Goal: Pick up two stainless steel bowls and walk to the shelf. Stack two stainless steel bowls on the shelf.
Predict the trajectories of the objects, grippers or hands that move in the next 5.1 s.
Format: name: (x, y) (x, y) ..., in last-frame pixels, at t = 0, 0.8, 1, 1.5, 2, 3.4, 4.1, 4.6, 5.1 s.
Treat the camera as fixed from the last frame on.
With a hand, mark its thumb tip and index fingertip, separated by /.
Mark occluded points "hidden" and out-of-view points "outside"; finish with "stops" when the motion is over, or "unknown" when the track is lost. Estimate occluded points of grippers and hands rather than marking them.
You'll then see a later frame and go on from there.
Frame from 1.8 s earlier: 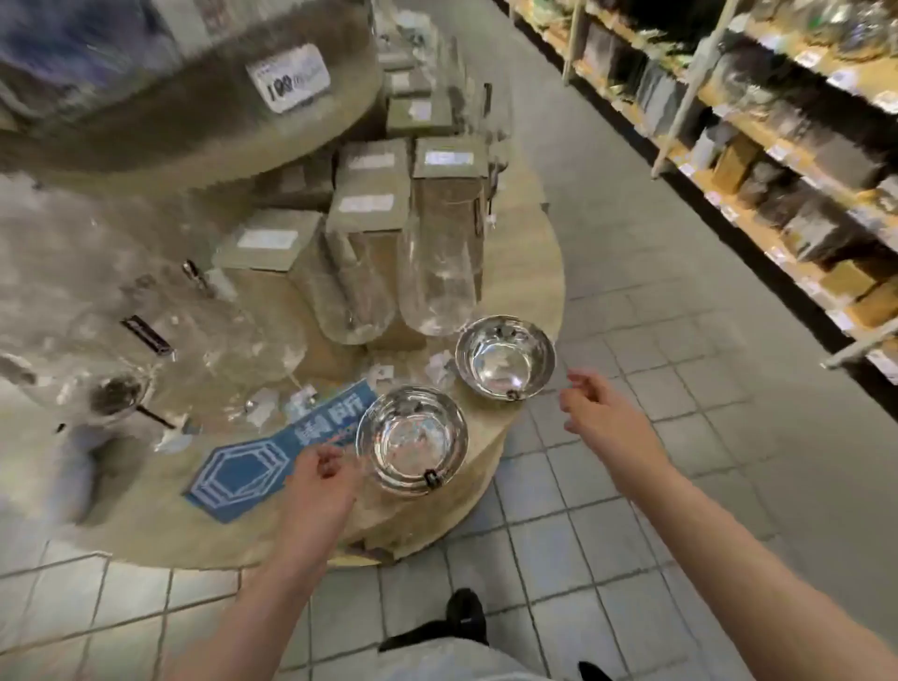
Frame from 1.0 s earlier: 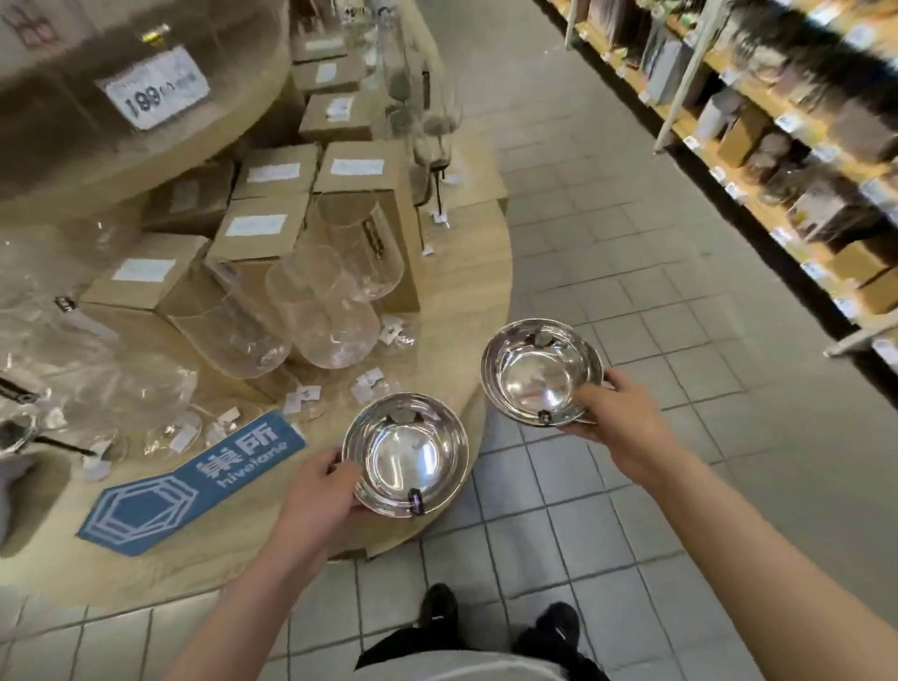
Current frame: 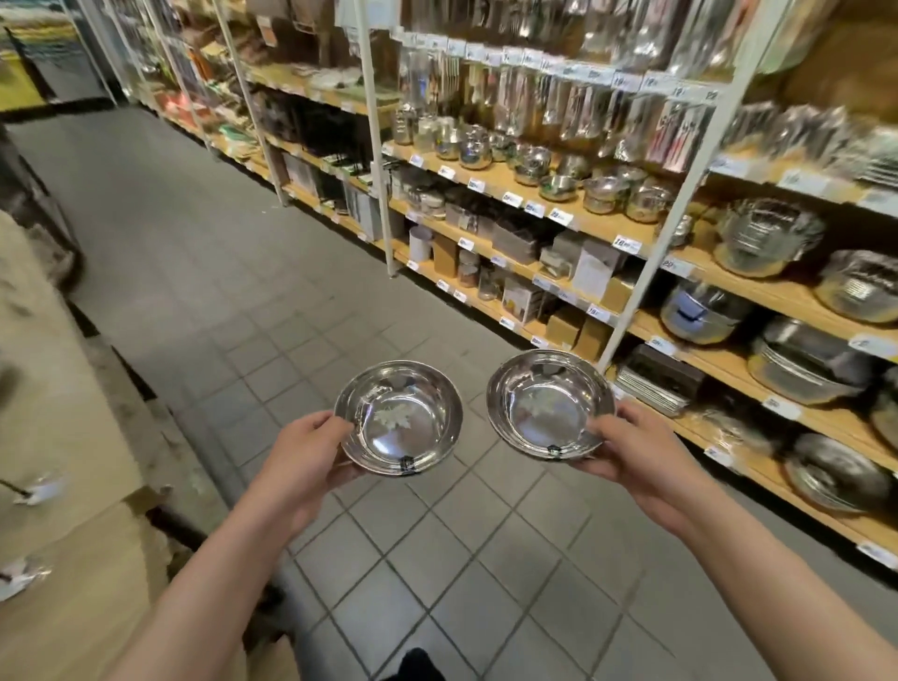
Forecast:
shiny wide-rimmed steel bowl: (398, 417) (441, 199) (442, 183) (452, 150) (469, 144) (490, 164) hidden hidden hidden
shiny wide-rimmed steel bowl: (550, 404) (542, 203) (531, 184) (519, 147) (520, 143) (502, 155) (494, 163) stops
left hand: (352, 430)/(367, 430) (417, 207)/(425, 205) (419, 192)/(426, 189) (434, 154)/(440, 154) (454, 144)/(457, 147) (480, 168)/(480, 171) stops
right hand: (582, 425)/(579, 411) (557, 222)/(558, 221) (547, 199)/(546, 197) (530, 159)/(530, 162) (530, 154)/(529, 154) (506, 165)/(509, 163) (503, 170)/(505, 174) stops

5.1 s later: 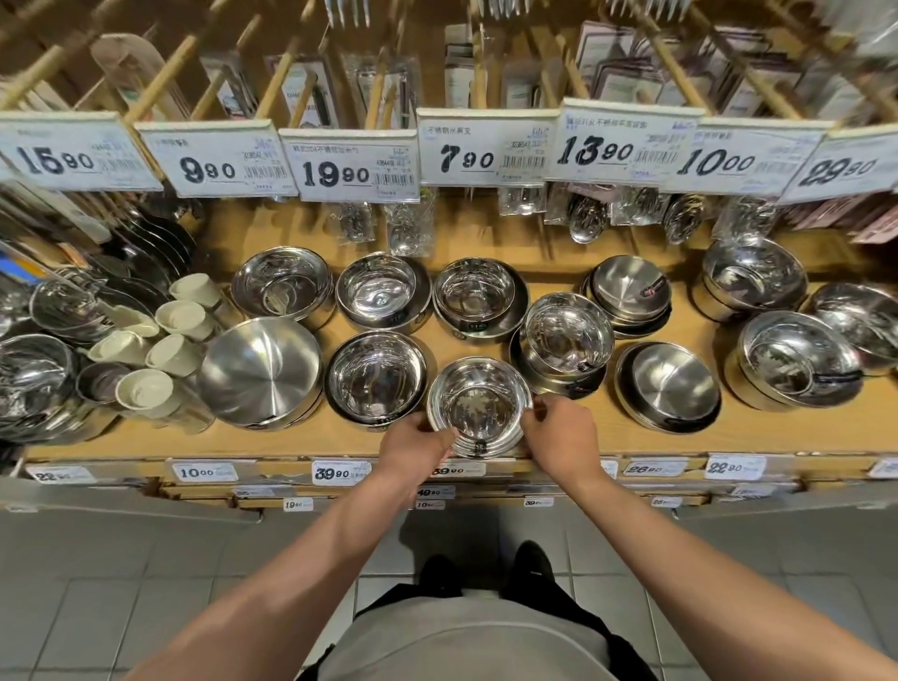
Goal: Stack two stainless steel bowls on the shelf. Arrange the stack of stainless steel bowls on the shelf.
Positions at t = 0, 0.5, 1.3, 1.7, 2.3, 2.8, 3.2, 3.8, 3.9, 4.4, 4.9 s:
shiny wide-rimmed steel bowl: (797, 359) (797, 359) (797, 359) (797, 359) (797, 359) (795, 362) (893, 384) outside outside outside outside
shiny wide-rimmed steel bowl: (754, 274) (754, 274) (754, 274) (754, 274) (754, 274) (754, 274) (754, 274) (750, 270) (758, 271) (765, 291) (753, 315)
left hand: (453, 429)/(437, 416) (427, 444)/(437, 446) (501, 397)/(508, 391) (531, 380)/(542, 385) (677, 381)/(679, 378) (669, 380)/(675, 377) (747, 335)/(755, 339) (740, 294)/(715, 293) (739, 299)/(739, 294) (746, 299)/(728, 291) (707, 328)/(695, 319)
right hand: (531, 410)/(531, 426) (554, 424)/(546, 424) (678, 436)/(661, 428) (716, 403)/(702, 400) (878, 368)/(871, 362) (831, 378)/(838, 375) outside outside outside outside outside

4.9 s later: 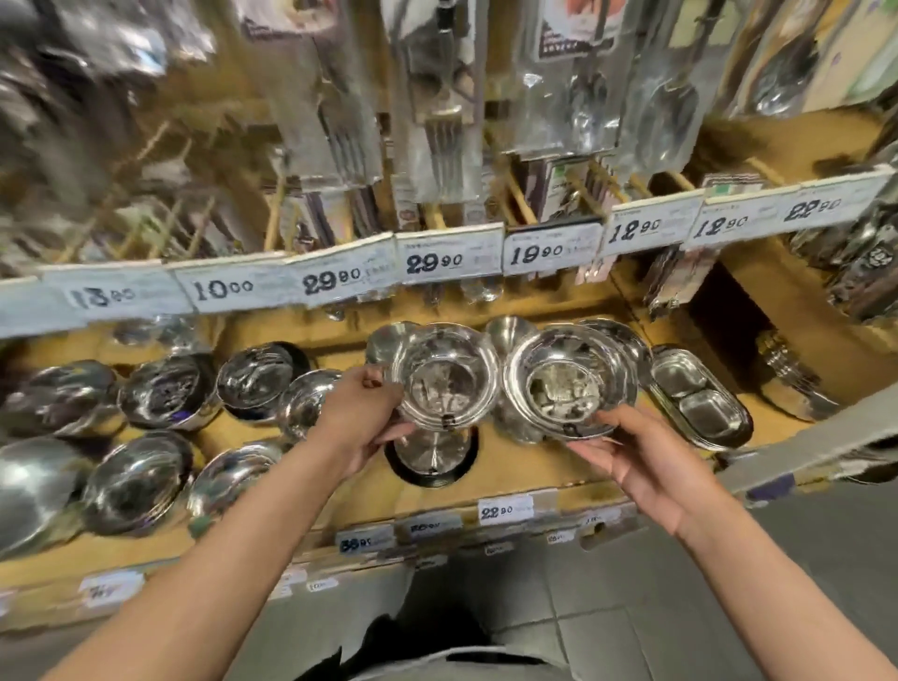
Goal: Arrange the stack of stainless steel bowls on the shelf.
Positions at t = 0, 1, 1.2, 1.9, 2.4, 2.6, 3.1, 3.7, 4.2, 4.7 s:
shiny wide-rimmed steel bowl: (570, 381) (252, 438) (258, 454) (238, 483) (224, 487) (224, 488) (231, 486) (229, 484) (231, 484) (237, 484)
shiny wide-rimmed steel bowl: (445, 375) (175, 495) (213, 495) (208, 505) hidden hidden hidden hidden hidden hidden
left hand: (404, 393)/(395, 386) (140, 529)/(122, 513) (176, 520)/(172, 501) (192, 514)/(174, 516) (167, 511)/(185, 512) (173, 510)/(173, 520) (182, 514)/(179, 514) (194, 518)/(182, 520) (193, 520)/(178, 516) (200, 514)/(188, 510)
right hand: (591, 417)/(591, 402) (272, 466)/(280, 464) (283, 480)/(285, 481) (256, 507)/(266, 505) (236, 491)/(264, 494) (265, 490)/(266, 525) (266, 501)/(276, 508) (270, 496)/(266, 507) (270, 492)/(272, 498) (271, 493)/(278, 496)

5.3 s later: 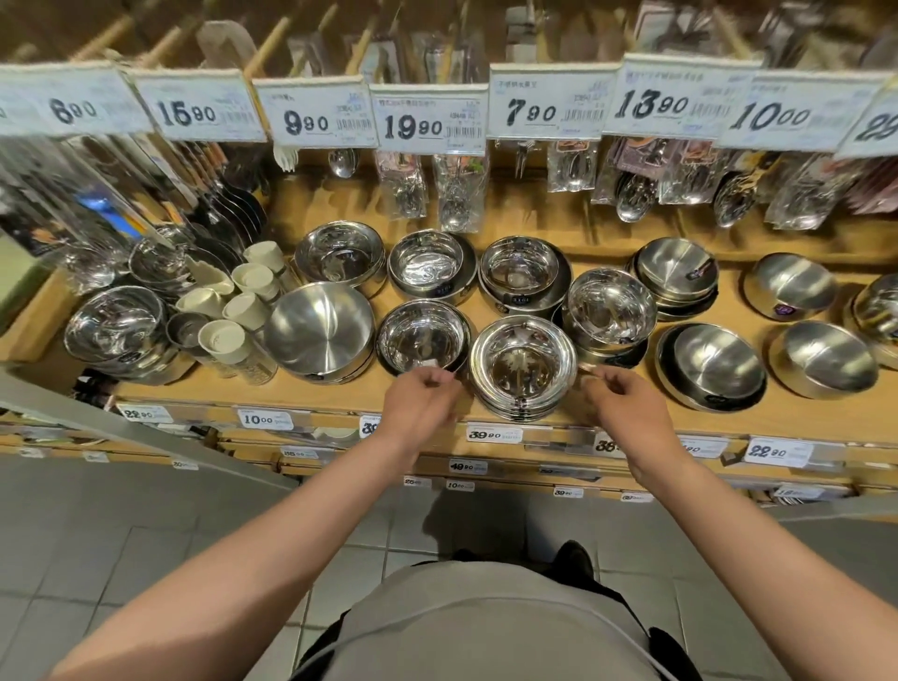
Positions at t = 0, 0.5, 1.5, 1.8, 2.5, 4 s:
shiny wide-rimmed steel bowl: (340, 254) (340, 254) (340, 254) (340, 254) (342, 256) (524, 339)
left hand: (454, 385)/(459, 387) (347, 358)/(354, 353) (324, 298)/(334, 296) (303, 256)/(305, 252) (310, 268)/(297, 256) (474, 312)/(495, 299)
right hand: (580, 376)/(581, 393) (552, 348)/(537, 354) (503, 298)/(494, 296) (471, 275)/(462, 274) (485, 290)/(478, 281) (613, 350)/(600, 344)

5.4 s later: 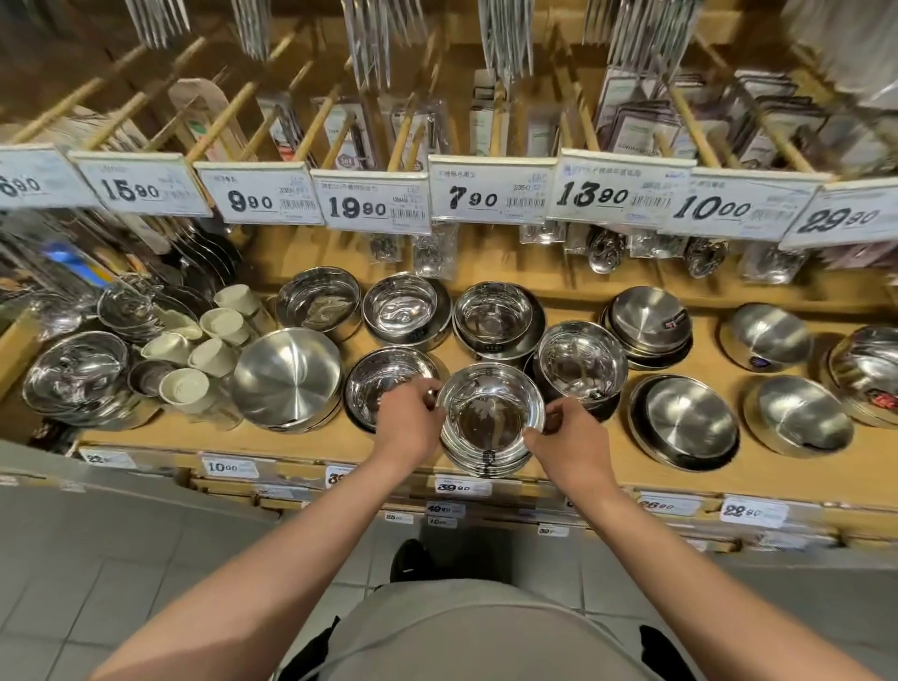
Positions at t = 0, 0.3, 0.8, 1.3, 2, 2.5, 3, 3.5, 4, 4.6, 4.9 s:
deep polished steel bowl: (866, 375) (866, 375) (866, 375) (866, 375) (866, 375) (888, 378) outside outside outside outside outside
shiny wide-rimmed steel bowl: hidden hidden hidden hidden hidden hidden outside (880, 399) (871, 333) (778, 407) (784, 414)
left hand: (443, 405)/(439, 379) (448, 400)/(436, 380) (614, 414)/(618, 404) (701, 446)/(705, 434) (804, 397)/(828, 390) (777, 410)/(796, 403) (843, 374)/(851, 376) (838, 375)/(819, 366) (806, 304)/(788, 310) (705, 382)/(700, 367) (701, 392)/(709, 389)
right hand: (525, 429)/(540, 419) (525, 422)/(542, 417) (751, 465)/(741, 464) (881, 547)/(873, 568) outside outside/(892, 409) outside outside outside outside outside/(894, 458)

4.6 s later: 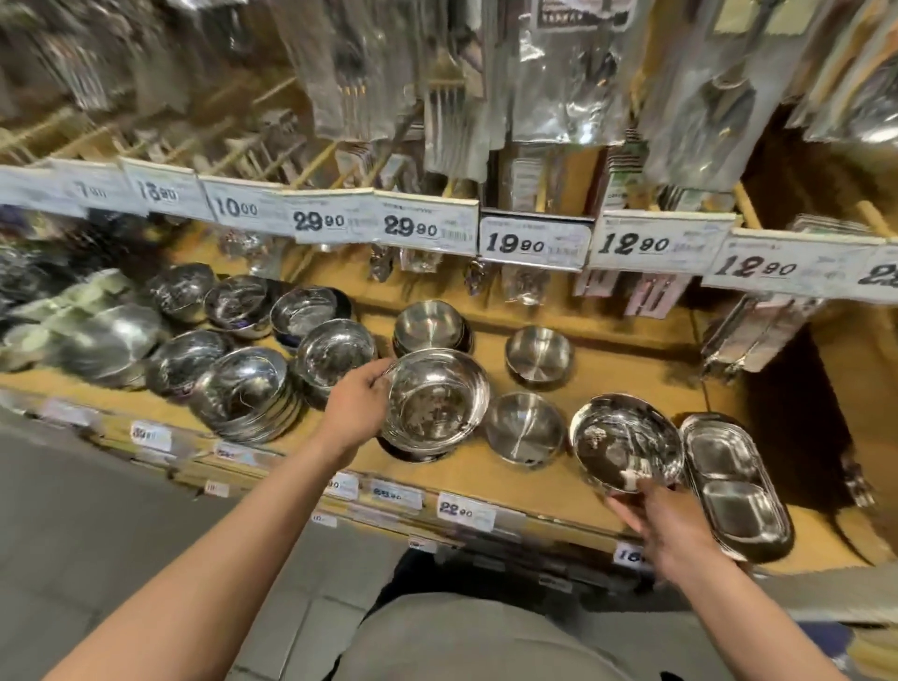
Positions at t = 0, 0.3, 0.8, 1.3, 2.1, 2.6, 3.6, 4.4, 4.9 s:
shiny wide-rimmed steel bowl: (432, 400) (425, 405) (473, 425) (440, 450) (274, 378) (318, 347) (357, 370) (338, 433) (390, 419)
small brushed steel bowl: (419, 409) (419, 409) (419, 409) (419, 409) (419, 409) (422, 412) (522, 412) stops
left hand: (384, 373)/(401, 363) (376, 380)/(390, 380) (435, 377)/(448, 377) (407, 476)/(406, 452) (248, 410)/(252, 397) (292, 369)/(302, 354) (336, 400)/(341, 386) (308, 457)/(312, 442) (366, 433)/(367, 420)
right hand: (634, 480)/(629, 472) (625, 476)/(615, 481) (551, 432)/(543, 427) (469, 452)/(462, 430) (432, 418)/(446, 434) (447, 416)/(451, 427) (547, 416)/(560, 410) (444, 453)/(446, 459) (444, 446)/(446, 437)

